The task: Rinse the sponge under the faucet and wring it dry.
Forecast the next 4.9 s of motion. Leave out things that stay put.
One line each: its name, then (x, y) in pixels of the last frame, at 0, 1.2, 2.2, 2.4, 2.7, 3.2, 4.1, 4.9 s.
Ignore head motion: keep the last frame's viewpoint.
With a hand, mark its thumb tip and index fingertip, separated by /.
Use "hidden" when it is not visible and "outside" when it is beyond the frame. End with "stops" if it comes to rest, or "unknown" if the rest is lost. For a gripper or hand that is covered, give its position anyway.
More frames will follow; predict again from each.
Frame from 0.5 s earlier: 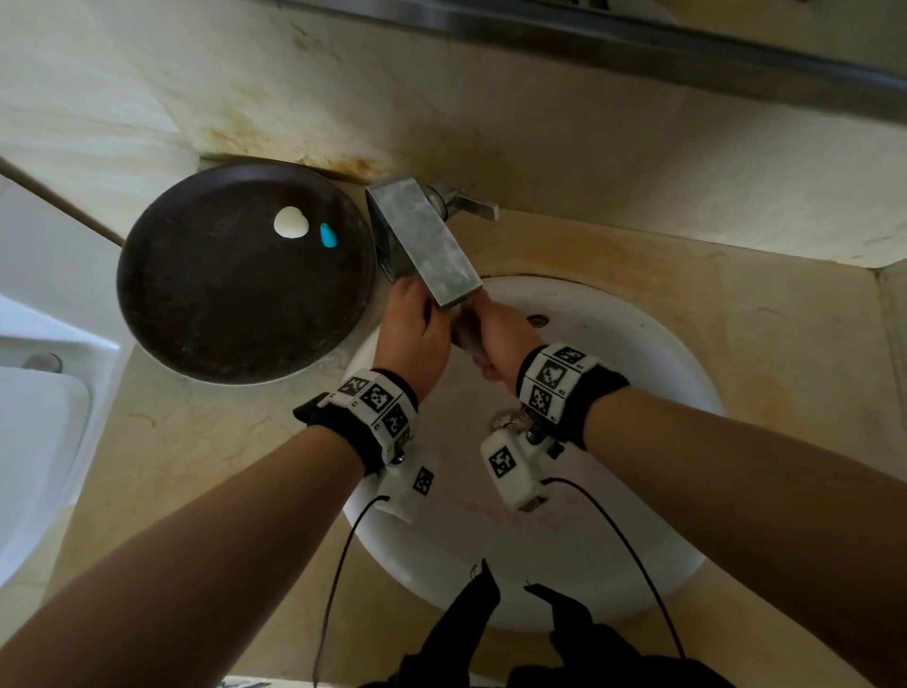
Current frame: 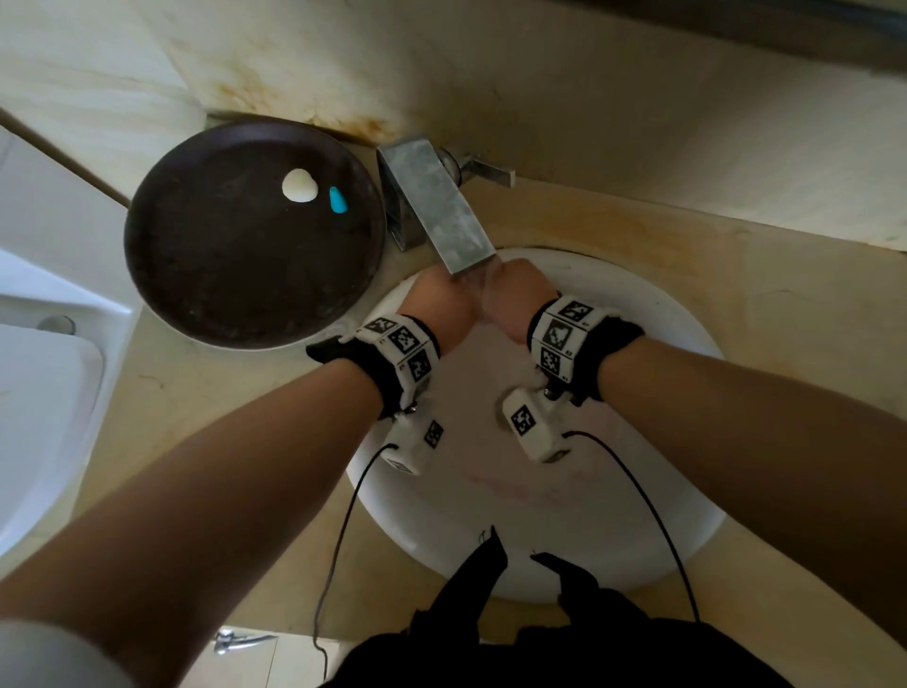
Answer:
olive-brown sponge cloth: (478, 288) (462, 302) (482, 310) (490, 346) (551, 356) (550, 348) hidden hidden
left hand: (465, 282)/(468, 282) (449, 298)/(446, 295) (460, 322)/(469, 288) (464, 352)/(485, 318) (524, 343)/(541, 279) (528, 312)/(511, 337) (572, 327)/(643, 274) (512, 324)/(506, 340)
right hand: (483, 289)/(495, 280) (459, 312)/(473, 327) (511, 238)/(496, 185) (534, 257)/(501, 305) (533, 337)/(508, 337) (555, 356)/(562, 385) (554, 402)/(569, 386) (550, 359)/(543, 379)

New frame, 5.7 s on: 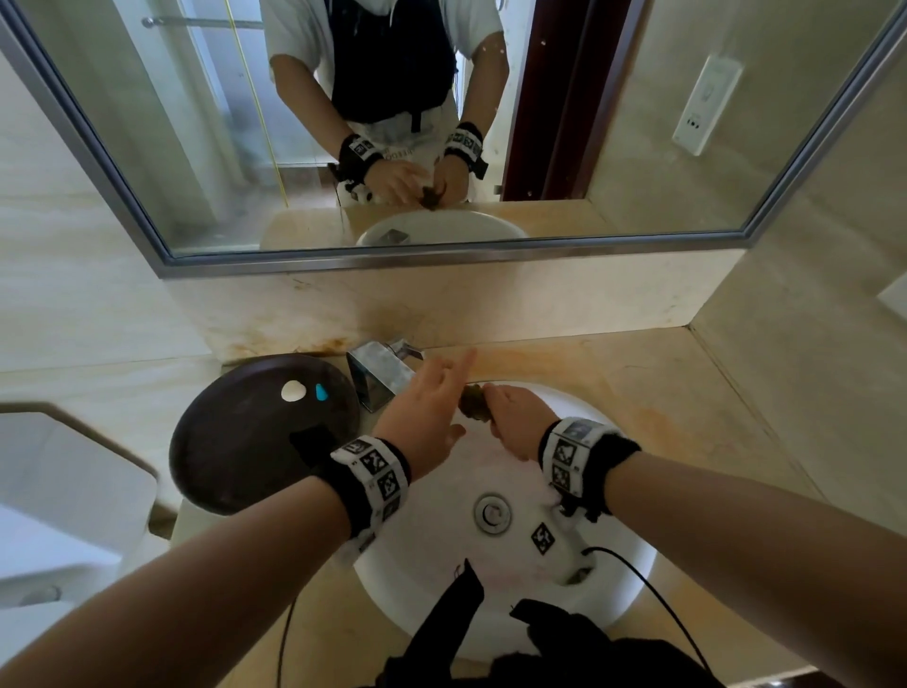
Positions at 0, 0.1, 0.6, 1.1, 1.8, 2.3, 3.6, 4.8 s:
olive-brown sponge cloth: (475, 403) (484, 415) hidden hidden (465, 447) (504, 435) (581, 472) (575, 510)
left hand: (465, 431)/(474, 349) (461, 437)/(486, 379) (458, 391)/(460, 398) (456, 412)/(462, 412) (470, 456)/(473, 436) (494, 419)/(506, 406) (537, 414)/(546, 422) (499, 518)/(532, 511)
right hand: (483, 385)/(484, 417) (475, 390)/(475, 415) (476, 389)/(472, 413) (465, 372)/(470, 406) (459, 424)/(479, 446) (522, 432)/(516, 450) (612, 461)/(595, 449) (636, 487)/(625, 501)

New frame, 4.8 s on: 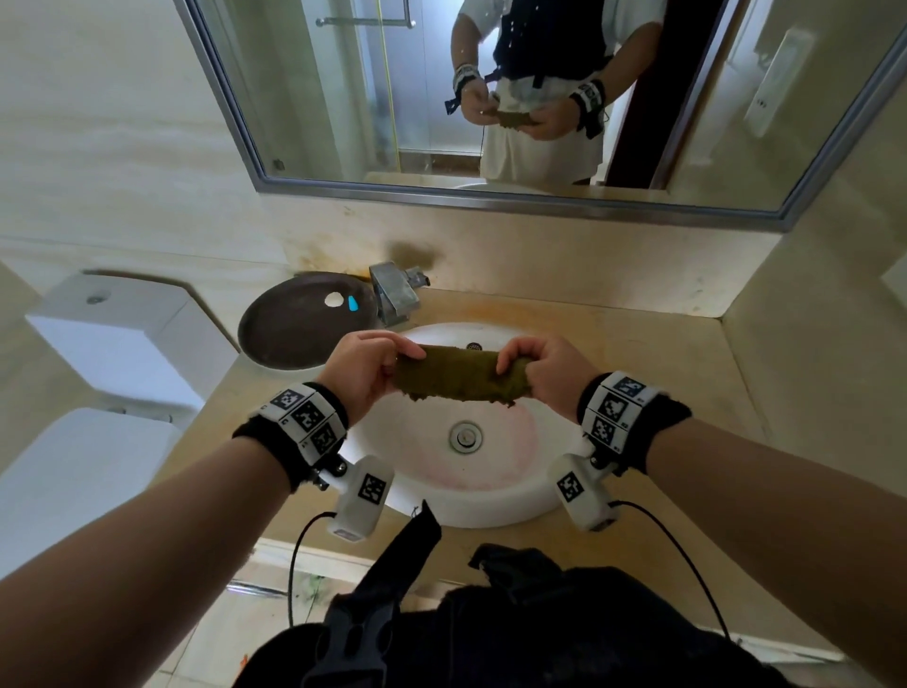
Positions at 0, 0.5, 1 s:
olive-brown sponge cloth: (459, 374) (371, 352) (295, 333)
left hand: (397, 362)/(419, 359) (330, 349)/(335, 340) (259, 324)/(266, 316)
right hand: (529, 384)/(499, 376) (393, 345)/(397, 328) (323, 325)/(325, 318)

